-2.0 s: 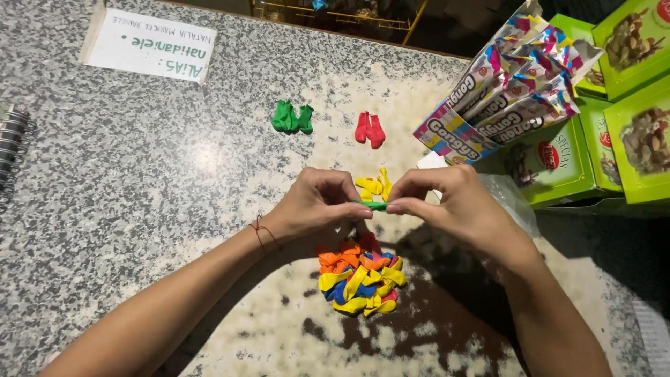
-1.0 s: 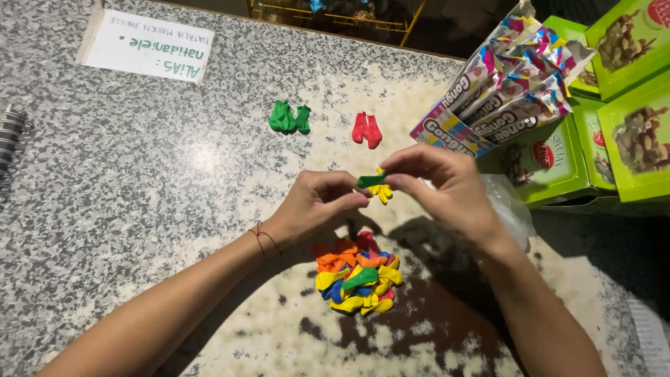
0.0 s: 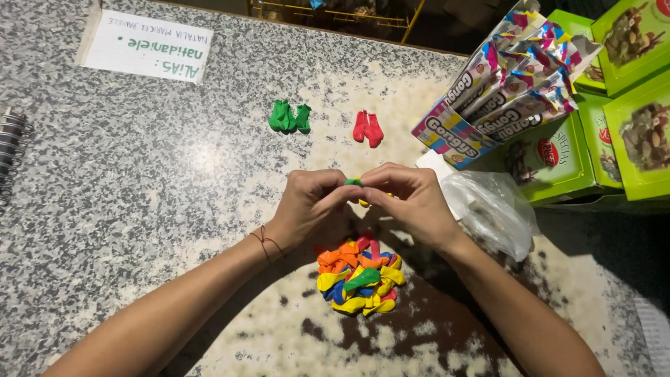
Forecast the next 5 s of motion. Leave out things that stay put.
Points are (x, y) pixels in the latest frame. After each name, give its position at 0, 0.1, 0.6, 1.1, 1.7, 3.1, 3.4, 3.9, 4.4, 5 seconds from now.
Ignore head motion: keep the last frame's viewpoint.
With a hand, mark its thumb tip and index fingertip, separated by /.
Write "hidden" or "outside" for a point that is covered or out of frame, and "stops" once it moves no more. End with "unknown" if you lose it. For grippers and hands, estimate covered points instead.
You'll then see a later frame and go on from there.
green balloon: (354, 183) (355, 183) (358, 177) (355, 180) (356, 186) (356, 187) (345, 158) (363, 144) (286, 115) (290, 113)
left hand: (363, 187)/(353, 205) (362, 190)/(349, 205) (365, 189)/(356, 202) (367, 197)/(354, 205) (361, 192)/(348, 210) (346, 174)/(339, 199) (297, 134)/(307, 161) (357, 193)/(338, 207) (358, 209)/(327, 221) (335, 164)/(324, 196)
right hand: (361, 194)/(356, 183) (357, 197)/(352, 186) (363, 184)/(357, 186) (359, 187)/(355, 183) (358, 192)/(355, 183) (364, 198)/(358, 193) (402, 180)/(395, 176) (363, 141)/(355, 133) (293, 115)/(292, 123) (325, 128)/(319, 117)

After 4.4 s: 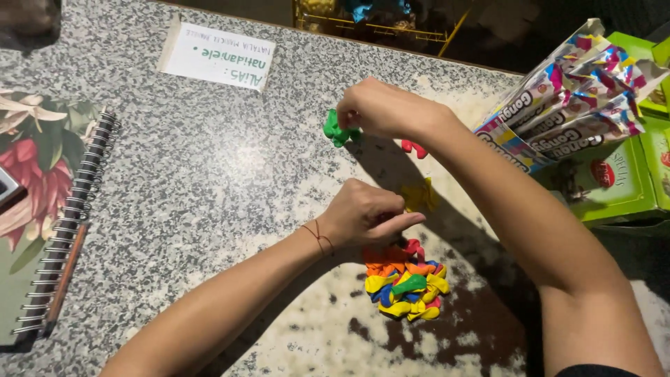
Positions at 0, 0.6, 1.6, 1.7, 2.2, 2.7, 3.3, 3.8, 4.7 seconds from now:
orange balloon: hidden hidden (405, 254) (409, 251) (428, 211) (424, 188) (432, 189) (428, 190) (438, 190)
left hand: (421, 214)/(387, 224) (395, 171)/(380, 201) (402, 172)/(388, 207) (401, 174)/(388, 208) (427, 220)/(424, 212) (420, 192)/(422, 195) (425, 201)/(426, 207) (419, 195)/(419, 202) (425, 207)/(429, 208)
right hand: (350, 124)/(348, 131) (382, 137)/(378, 127) (409, 256)/(410, 250) (410, 250)/(410, 247) (427, 206)/(423, 196) (408, 212)/(410, 188) (423, 197)/(423, 180) (424, 192)/(439, 186) (423, 193)/(416, 191)

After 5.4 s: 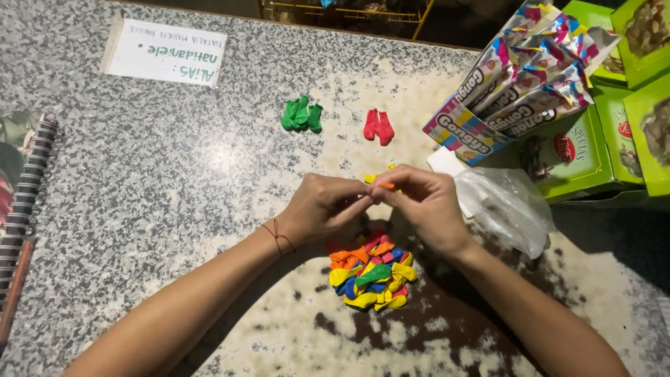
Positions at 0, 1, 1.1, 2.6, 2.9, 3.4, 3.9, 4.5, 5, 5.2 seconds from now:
orange balloon: (386, 186) (287, 183) stops
red balloon: hidden hidden hidden (372, 195) (381, 195) (370, 197) (363, 183) (362, 185) (373, 192) (382, 186)
left hand: (374, 198)/(383, 197) (397, 282)/(377, 266) (398, 265)/(374, 259) (385, 195)/(384, 197) (382, 194)/(379, 200) (389, 212)/(377, 204) (388, 200)/(375, 216) (376, 195)/(359, 220) (386, 212)/(381, 220) (384, 206)/(378, 221)
right hand: (369, 193)/(373, 188) (282, 186)/(269, 165) (284, 180)/(272, 154) (382, 202)/(376, 176) (378, 205)/(372, 180) (383, 199)/(378, 186) (375, 192)/(373, 185) (376, 185)/(373, 184) (373, 205)/(370, 190) (373, 195)/(378, 189)

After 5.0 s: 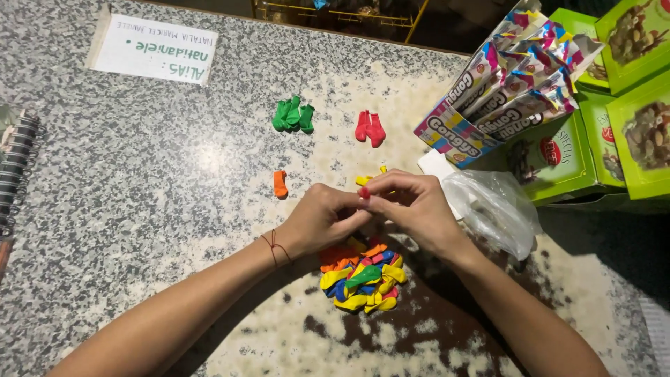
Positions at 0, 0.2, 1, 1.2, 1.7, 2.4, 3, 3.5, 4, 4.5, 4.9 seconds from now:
red balloon: (364, 194) (373, 188) (418, 174) (393, 179) (386, 157) (369, 130) stops
left hand: (377, 214)/(372, 222) (375, 208)/(369, 223) (378, 212)/(361, 229) (374, 201)/(374, 216) (373, 201)/(372, 207) (367, 191)/(366, 211) (348, 167)/(350, 197) stops
right hand: (364, 207)/(361, 192) (364, 197)/(369, 191) (476, 130)/(490, 122) (413, 152)/(423, 149) (380, 152)/(396, 124) (370, 126)/(375, 103) (357, 288)/(349, 261) (362, 271)/(355, 267) (392, 271)/(394, 248) (392, 275)/(399, 264) (392, 274)/(393, 256)

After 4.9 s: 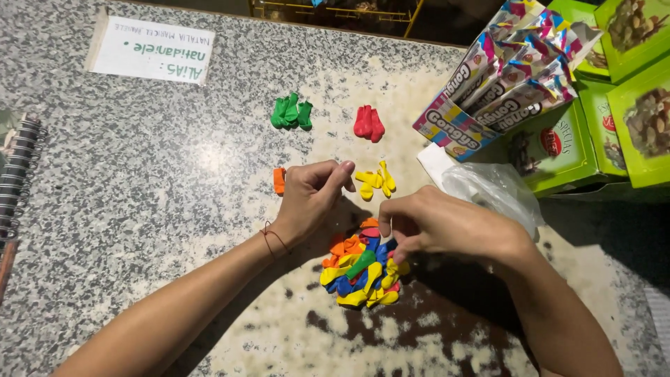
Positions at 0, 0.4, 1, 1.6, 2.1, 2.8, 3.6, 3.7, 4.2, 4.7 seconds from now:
red balloon: hidden (379, 227) (362, 172) (359, 163) (371, 164) (364, 169) (392, 162) (409, 155) (378, 160) (375, 119)
left hand: (350, 163)/(352, 193) (364, 180)/(369, 201) (360, 178)/(366, 176) (358, 167)/(370, 167) (360, 175)/(358, 181) (366, 182)/(367, 184) (372, 192)/(371, 195) (374, 192)/(371, 197) (364, 179)/(366, 171) (360, 173)/(361, 175)
right hand: (394, 266)/(395, 247) (386, 225)/(380, 215) (369, 181)/(370, 160) (361, 170)/(359, 158) (376, 155)/(372, 155) (354, 184)/(354, 174) (412, 128)/(432, 123) (461, 101)/(484, 100) (371, 154)/(387, 137) (374, 109)/(382, 93)

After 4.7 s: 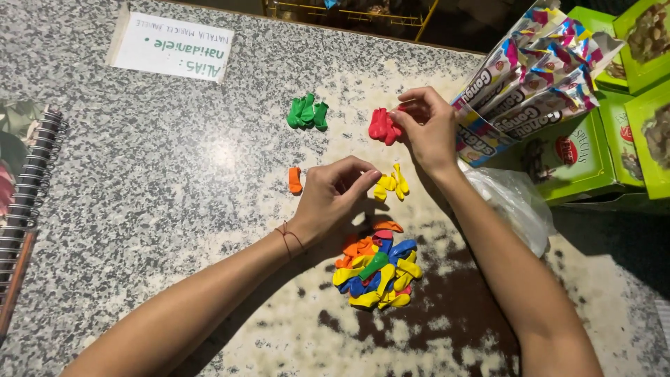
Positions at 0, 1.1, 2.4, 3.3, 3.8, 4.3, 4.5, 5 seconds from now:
yellow balloon: hidden (363, 259) (386, 176) (382, 175) stops
left hand: (378, 175)/(380, 177) (354, 151)/(366, 166) (394, 197)/(393, 196) (390, 187)/(388, 190) (390, 190)/(381, 203) stops
right hand: (392, 112)/(401, 96) (365, 274)/(360, 251) (387, 188)/(385, 179) (385, 177)/(381, 169) (379, 181)/(374, 180) (382, 180)/(380, 180) (384, 179)/(383, 180) (385, 174)/(382, 178)

